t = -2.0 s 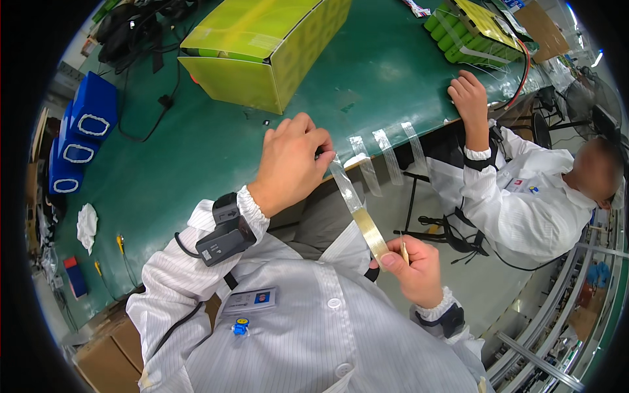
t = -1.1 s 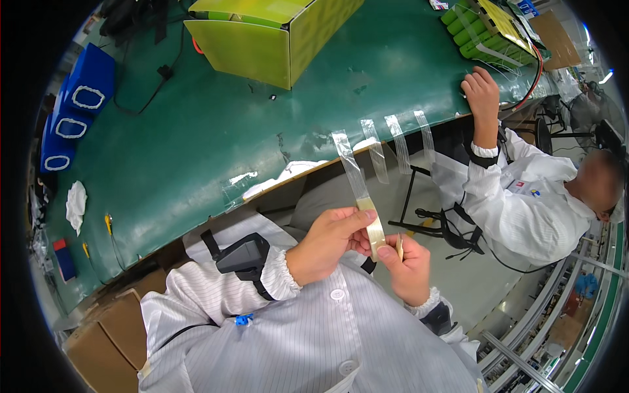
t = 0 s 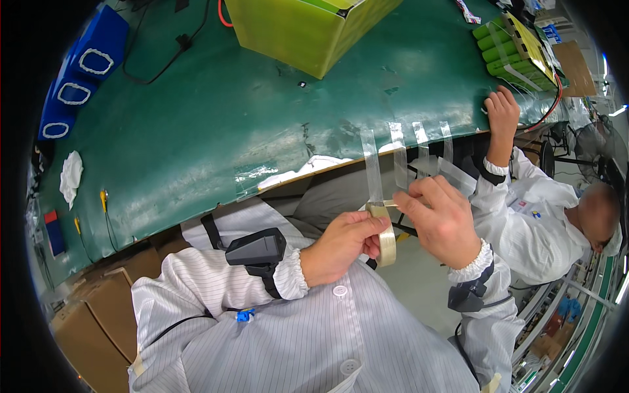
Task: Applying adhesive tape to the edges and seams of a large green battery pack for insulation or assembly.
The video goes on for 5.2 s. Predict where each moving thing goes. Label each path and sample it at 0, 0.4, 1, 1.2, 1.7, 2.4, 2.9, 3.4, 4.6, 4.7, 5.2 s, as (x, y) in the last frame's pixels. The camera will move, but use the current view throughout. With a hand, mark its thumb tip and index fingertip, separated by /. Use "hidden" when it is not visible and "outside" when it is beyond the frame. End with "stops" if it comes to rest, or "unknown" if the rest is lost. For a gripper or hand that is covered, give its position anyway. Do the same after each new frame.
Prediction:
roll of clear fiber tape: (383, 235) (386, 240) (384, 240) (384, 243) (385, 242) (385, 241) (384, 241) (403, 268) (429, 48) stops
small tape-wrapped cutter blade: (389, 203) (382, 205) (383, 206) (383, 207) (386, 210) (385, 206) (383, 207) (460, 161) (431, 28) stops
large green battery pack with yellow insulation boards: (307, 22) (307, 22) (307, 22) (307, 22) (307, 22) (307, 22) (307, 22) (307, 22) (307, 22) (307, 22) outside
left hand: (385, 220)/(386, 229) (385, 222)/(389, 231) (383, 223)/(387, 235) (385, 225)/(386, 236) (386, 226)/(388, 237) (386, 223)/(388, 237) (384, 224)/(387, 236) (404, 294)/(394, 295) (250, 35)/outside (263, 34)/outside (274, 40)/outside

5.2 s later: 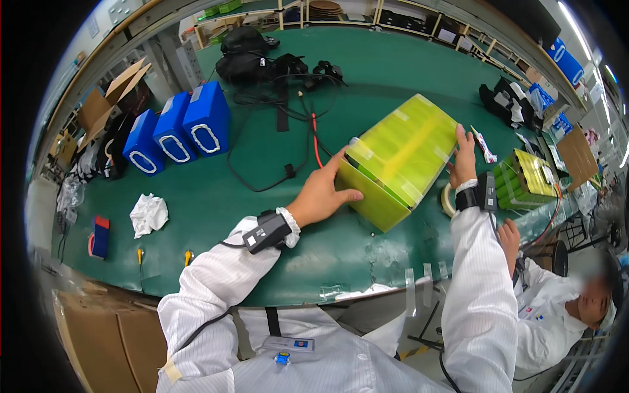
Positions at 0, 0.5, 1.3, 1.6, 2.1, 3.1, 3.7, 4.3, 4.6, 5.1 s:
large green battery pack with yellow insulation boards: (398, 159) (416, 169) (372, 182) (352, 180) (365, 178) (356, 175) (351, 162) stops
left hand: (359, 196)/(348, 143) (375, 213)/(352, 160) (328, 246)/(303, 189) (317, 247)/(303, 205) (309, 236)/(305, 196) (311, 228)/(320, 213) (275, 215)/(269, 208) (297, 220)/(295, 194) (303, 229)/(302, 197) (301, 224)/(299, 195)
right hand: (460, 126)/(465, 133) (458, 129)/(447, 130) (421, 121)/(412, 121) (443, 136)/(439, 120) (390, 249)/(393, 209) (369, 245)/(375, 216) (343, 239)/(359, 212) (340, 235)/(354, 209) (343, 235)/(357, 209) (342, 242)/(355, 213)

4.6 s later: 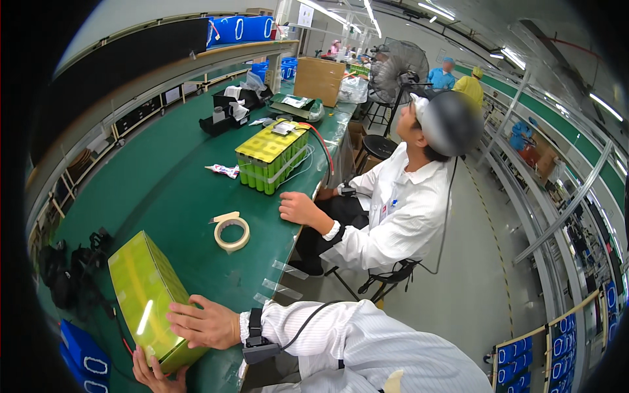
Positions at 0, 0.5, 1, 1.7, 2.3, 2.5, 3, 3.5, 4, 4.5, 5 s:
left hand: (181, 364)/(149, 351) (176, 363)/(149, 351) (169, 370)/(155, 356) (168, 363)/(155, 350) (177, 365)/(164, 354) (179, 366)/(163, 352) (183, 366)/(154, 347) (190, 365)/(148, 343) (189, 365)/(147, 343) (186, 367)/(146, 345) (181, 369)/(147, 352)
right hand: (194, 344)/(175, 324) (200, 347)/(176, 327) (205, 349)/(181, 331) (227, 301)/(222, 253) (217, 299)/(210, 282) (203, 342)/(183, 334) (202, 339)/(186, 327) (203, 345)/(183, 324) (204, 342)/(181, 322) (202, 347)/(179, 325) (195, 351)/(175, 326)

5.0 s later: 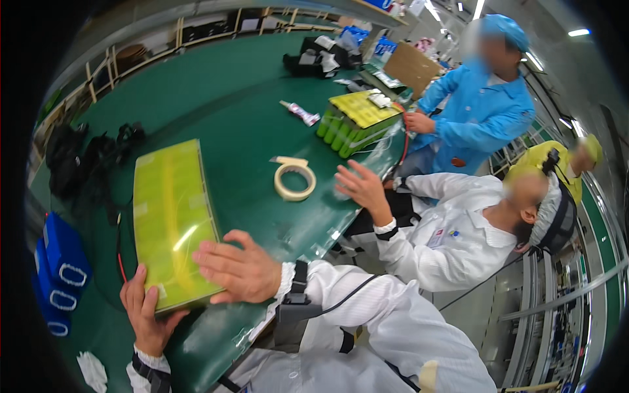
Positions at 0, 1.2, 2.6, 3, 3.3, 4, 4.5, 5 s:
left hand: (182, 310)/(153, 287) (185, 307)/(163, 293) (190, 310)/(158, 288) (187, 312)/(161, 292) (188, 311)/(162, 292) (178, 303)/(155, 281) (183, 293)/(161, 272) (183, 294)/(160, 270)
right hand: (215, 301)/(204, 268) (215, 299)/(204, 271) (222, 300)/(215, 267) (222, 258)/(218, 215) (210, 214)/(207, 184) (202, 195)/(202, 164) (205, 185)/(207, 157) (204, 184)/(204, 160)

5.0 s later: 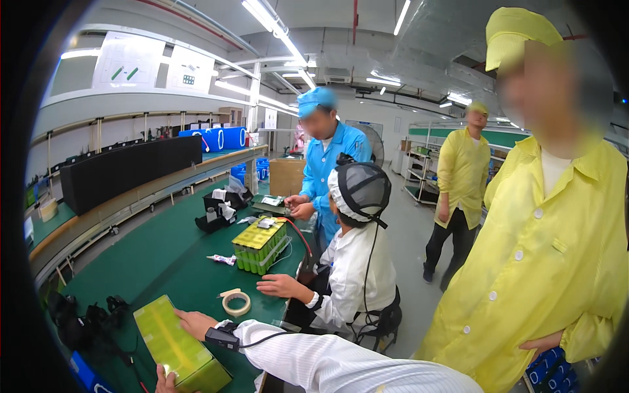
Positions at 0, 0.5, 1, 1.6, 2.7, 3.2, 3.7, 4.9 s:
left hand: (195, 392)/(171, 372) outside/(180, 371) outside/(183, 371) outside/(175, 374) outside/(185, 380) outside/(182, 383) outside/(183, 384) outside/(191, 378)
right hand: (182, 321)/(175, 308) (214, 341)/(205, 327) (221, 343)/(212, 327) (225, 363)/(215, 352) (226, 370)/(214, 355) (222, 373)/(213, 359) (224, 376)/(213, 362) (230, 365)/(218, 352)

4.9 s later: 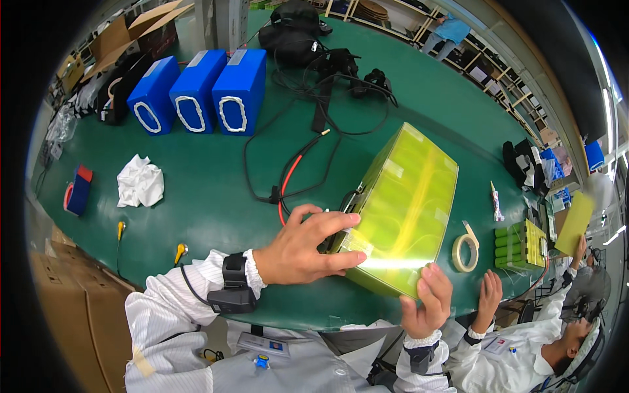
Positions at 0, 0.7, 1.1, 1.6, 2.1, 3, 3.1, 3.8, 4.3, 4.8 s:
left hand: (340, 269)/(363, 259) (337, 271)/(361, 242) (340, 264)/(371, 276) (345, 263)/(373, 274) (345, 265)/(373, 275) (337, 265)/(368, 278) (337, 266)/(369, 279) (347, 268)/(383, 283) (312, 251)/(319, 197) (275, 238)/(273, 233)
right hand: (400, 296)/(418, 281) (403, 293)/(421, 278) (398, 283)/(418, 270) (393, 279)/(413, 270) (394, 280)/(414, 270) (387, 290)/(413, 275) (386, 290)/(412, 275) (427, 263)/(407, 260) (433, 258)/(406, 263) (312, 244)/(314, 242)

